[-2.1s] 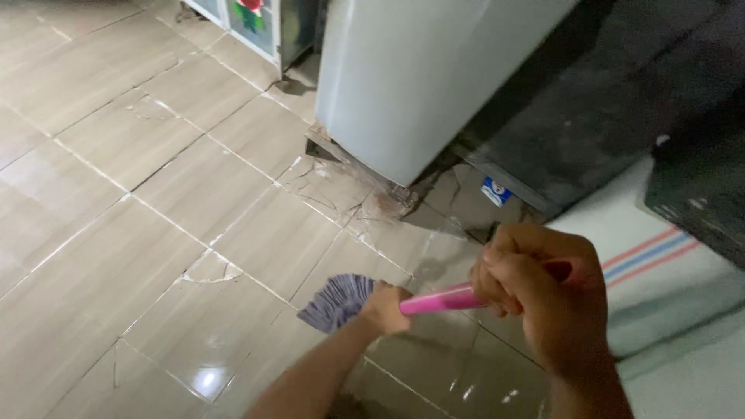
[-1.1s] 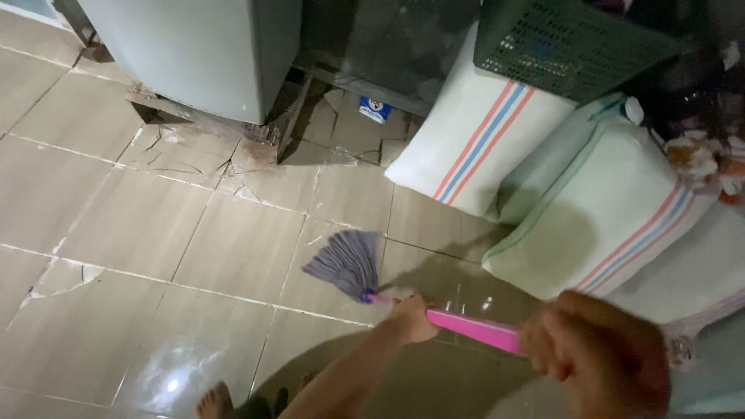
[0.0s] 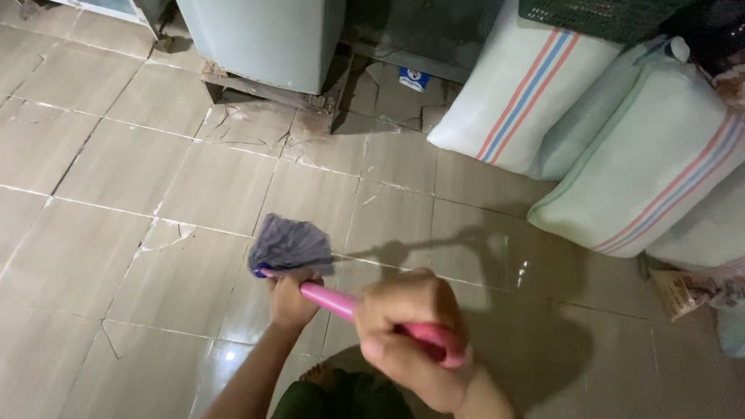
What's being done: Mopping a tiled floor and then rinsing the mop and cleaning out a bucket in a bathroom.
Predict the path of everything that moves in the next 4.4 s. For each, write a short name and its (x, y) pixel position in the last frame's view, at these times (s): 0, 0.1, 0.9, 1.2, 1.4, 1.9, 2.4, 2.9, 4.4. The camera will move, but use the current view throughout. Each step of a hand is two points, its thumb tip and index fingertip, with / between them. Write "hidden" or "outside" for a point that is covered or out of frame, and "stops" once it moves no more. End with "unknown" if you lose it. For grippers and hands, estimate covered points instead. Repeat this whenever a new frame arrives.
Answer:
mop with pink handle and grey head: (310, 291) (312, 306) (484, 354) outside outside outside outside outside outside
left hand: (326, 288)/(322, 284) (324, 295)/(322, 297) (473, 337)/(460, 317) (498, 394)/(494, 378) outside (365, 402)/(365, 386) outside outside outside
right hand: (369, 334)/(388, 338) (403, 378)/(409, 358) outside outside outside outside outside outside outside

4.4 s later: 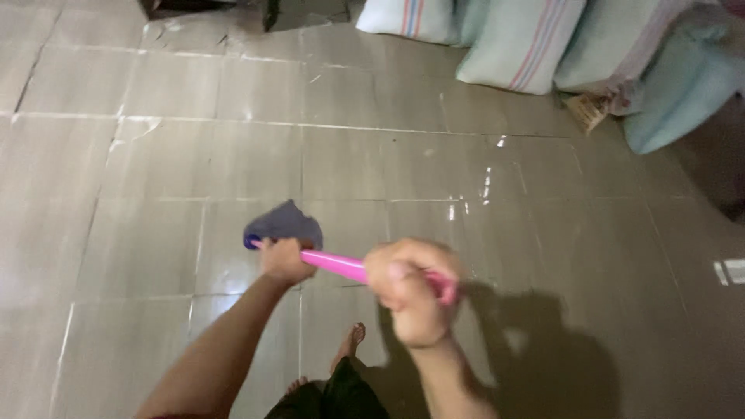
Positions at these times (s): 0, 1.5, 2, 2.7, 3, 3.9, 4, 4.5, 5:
mop with pink handle and grey head: (309, 257) (365, 400) outside outside outside outside outside outside outside
left hand: (320, 259)/(312, 265) (379, 347)/(369, 343) outside outside outside outside outside outside outside
right hand: (399, 267)/(400, 294) outside outside outside outside outside outside outside outside

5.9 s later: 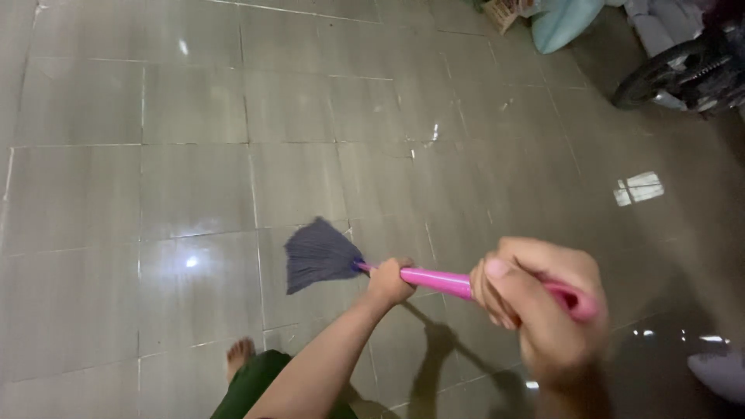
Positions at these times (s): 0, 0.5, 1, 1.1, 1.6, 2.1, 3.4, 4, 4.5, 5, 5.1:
mop with pink handle and grey head: (407, 275) (219, 284) (18, 310) (2, 348) (28, 395) (284, 369) outside outside outside outside outside
left hand: (418, 273)/(412, 272) (265, 278)/(258, 275) (137, 280)/(134, 284) (127, 313)/(125, 317) (138, 349)/(140, 347) (290, 334)/(290, 329) outside outside outside outside outside
right hand: (504, 266)/(525, 312) (258, 294)/(275, 328) outside outside outside outside outside unknown

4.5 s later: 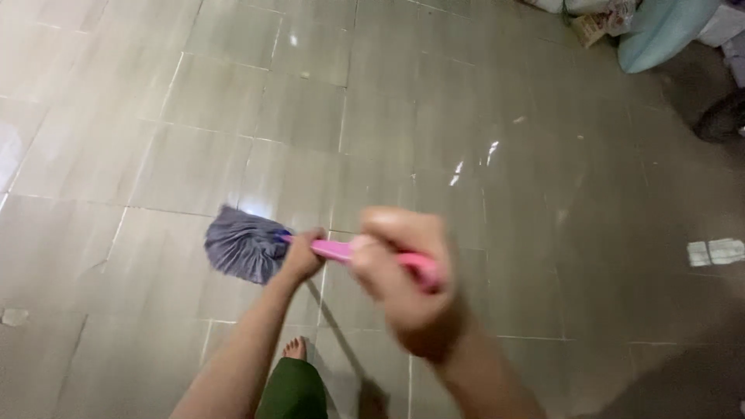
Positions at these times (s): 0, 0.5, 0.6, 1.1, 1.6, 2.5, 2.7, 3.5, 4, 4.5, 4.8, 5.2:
mop with pink handle and grey head: (319, 247) (451, 330) (439, 317) (451, 298) outside outside (298, 417) outside outside outside outside outside
left hand: (331, 246)/(325, 244) (433, 321)/(428, 316) (416, 306)/(415, 301) (426, 283)/(419, 277) (534, 418)/(530, 410) (297, 382)/(292, 360) (311, 370)/(303, 357) outside outside outside outside outside
right hand: (364, 247)/(383, 280) (663, 286)/(677, 340) (656, 301)/(659, 346) (645, 383)/(634, 407) outside outside outside outside outside outside outside outside

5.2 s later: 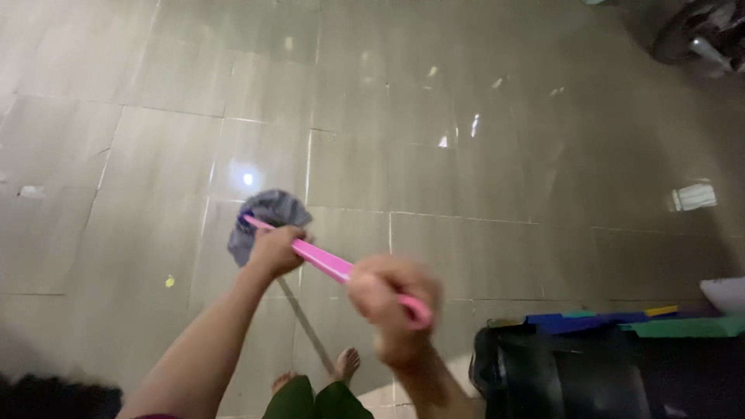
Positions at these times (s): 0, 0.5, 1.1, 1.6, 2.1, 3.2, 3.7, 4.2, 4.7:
mop with pink handle and grey head: (299, 247) (195, 324) (248, 312) (352, 383) outside outside outside outside hidden
left hand: (311, 249)/(303, 253) (241, 300)/(234, 293) (289, 282)/(281, 277) (369, 343)/(367, 336) outside outside outside unknown
right hand: (372, 282)/(362, 291) (169, 258)/(209, 316) (215, 377)/(219, 416) outside outside outside unknown

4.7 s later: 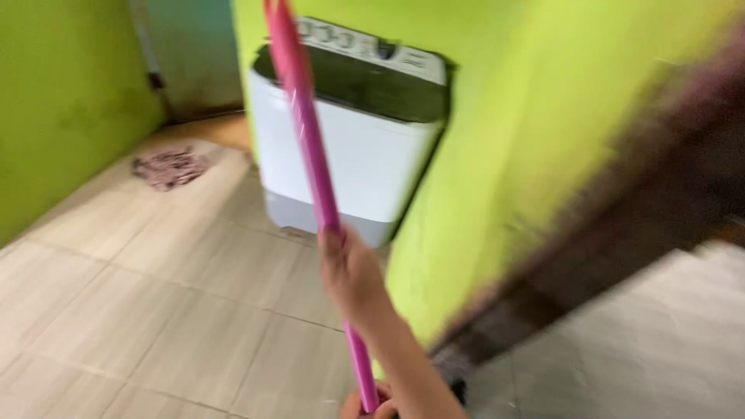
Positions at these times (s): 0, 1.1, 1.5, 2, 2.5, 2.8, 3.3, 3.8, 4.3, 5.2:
mop with pink handle and grey head: (347, 303) (212, 87) (182, 35) (214, 14) outside outside outside outside outside (315, 26)
left hand: (391, 394)/(388, 394) (215, 116)/(205, 105) (200, 75)/(188, 60) (212, 43)/(210, 30) (207, 9)/(212, 12) outside (273, 4)/(274, 1) (310, 8)/(313, 4) outside (320, 27)/(318, 28)
right hand: (322, 236)/(320, 250) (193, 73)/(197, 79) (164, 20)/(170, 23) (200, 2)/(204, 2) outside outside outside outside outside (333, 30)/(332, 31)

